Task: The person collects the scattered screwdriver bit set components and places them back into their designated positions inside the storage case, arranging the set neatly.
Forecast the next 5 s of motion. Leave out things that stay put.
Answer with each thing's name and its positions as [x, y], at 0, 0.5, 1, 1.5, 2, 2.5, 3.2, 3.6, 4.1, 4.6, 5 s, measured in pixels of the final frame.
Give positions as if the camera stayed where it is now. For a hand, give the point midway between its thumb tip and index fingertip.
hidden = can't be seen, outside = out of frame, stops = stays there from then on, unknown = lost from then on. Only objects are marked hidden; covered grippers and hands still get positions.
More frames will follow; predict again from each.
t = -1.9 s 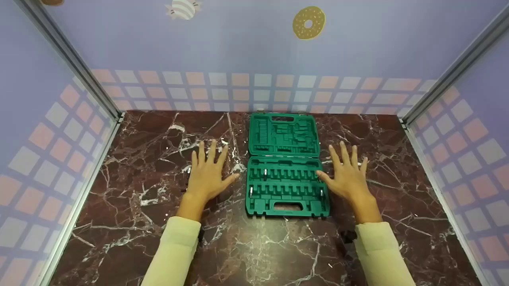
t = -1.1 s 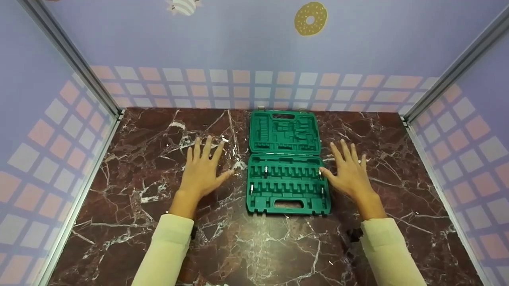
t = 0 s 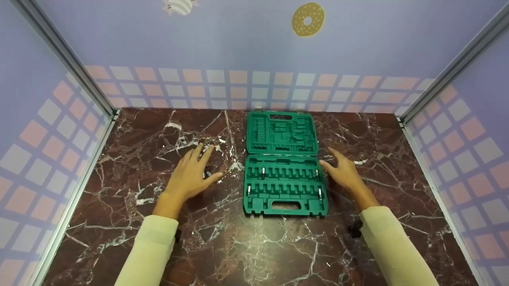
chrome socket bit: hidden hidden hidden hidden [185, 188] [185, 188] [185, 188] [184, 187] [188, 183] [196, 178] [205, 176]
left hand: [215, 155] [208, 156] [198, 159] [186, 166] [183, 176] [182, 185] [182, 185] [182, 185] [186, 181] [193, 176] [203, 174]

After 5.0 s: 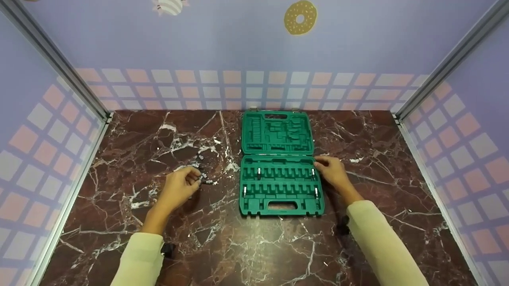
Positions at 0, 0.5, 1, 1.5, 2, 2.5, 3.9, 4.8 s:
chrome socket bit: [200, 178] [214, 173] [230, 171] [252, 172] [272, 174] [289, 180] [310, 186] [309, 189]
left hand: [198, 176] [212, 170] [229, 169] [250, 170] [271, 172] [288, 177] [309, 182] [308, 180]

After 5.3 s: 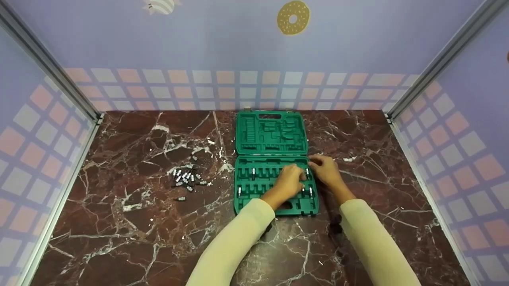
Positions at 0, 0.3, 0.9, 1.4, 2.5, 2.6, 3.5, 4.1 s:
left hand: [301, 179] [302, 179] [287, 176] [260, 173] [200, 188] [197, 189] [188, 188] [183, 195]

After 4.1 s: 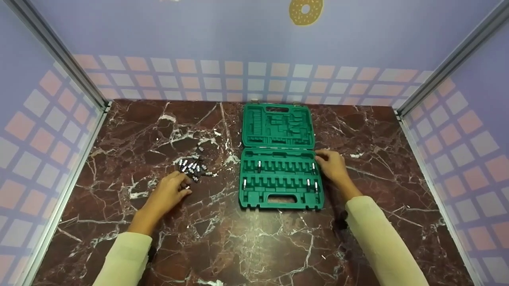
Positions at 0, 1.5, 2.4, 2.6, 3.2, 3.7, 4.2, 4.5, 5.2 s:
chrome socket bit: [187, 188] [216, 177] [256, 175] [264, 175] [284, 178] [296, 179] [301, 181] stops
left hand: [189, 184] [216, 175] [255, 172] [263, 173] [282, 175] [294, 177] [299, 177] stops

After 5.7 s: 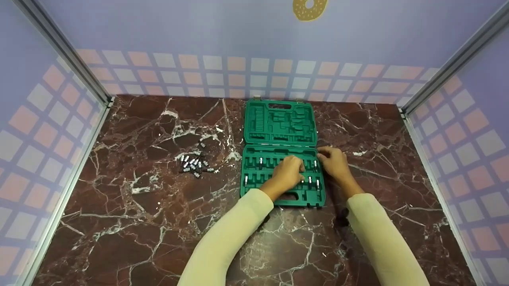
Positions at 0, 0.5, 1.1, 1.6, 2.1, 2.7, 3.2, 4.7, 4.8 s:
left hand: [301, 172] [300, 171] [300, 171] [289, 168] [271, 171] [244, 166] [214, 165] [185, 168] [185, 167]

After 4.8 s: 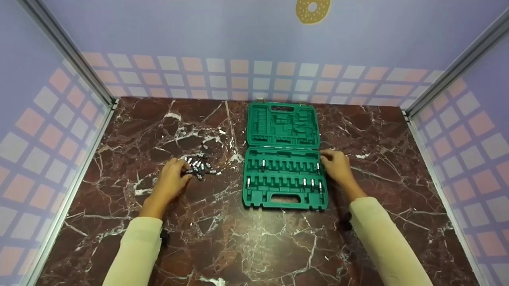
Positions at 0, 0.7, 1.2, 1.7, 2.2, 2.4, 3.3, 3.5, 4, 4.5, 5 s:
chrome socket bit: [188, 172] [188, 172] [189, 170] [199, 166] [211, 166] [219, 168] [245, 170] [252, 171] [270, 171] [281, 173] [291, 175]
left hand: [188, 169] [186, 168] [186, 165] [197, 161] [209, 163] [215, 164] [243, 166] [250, 167] [268, 168] [279, 169] [291, 172]

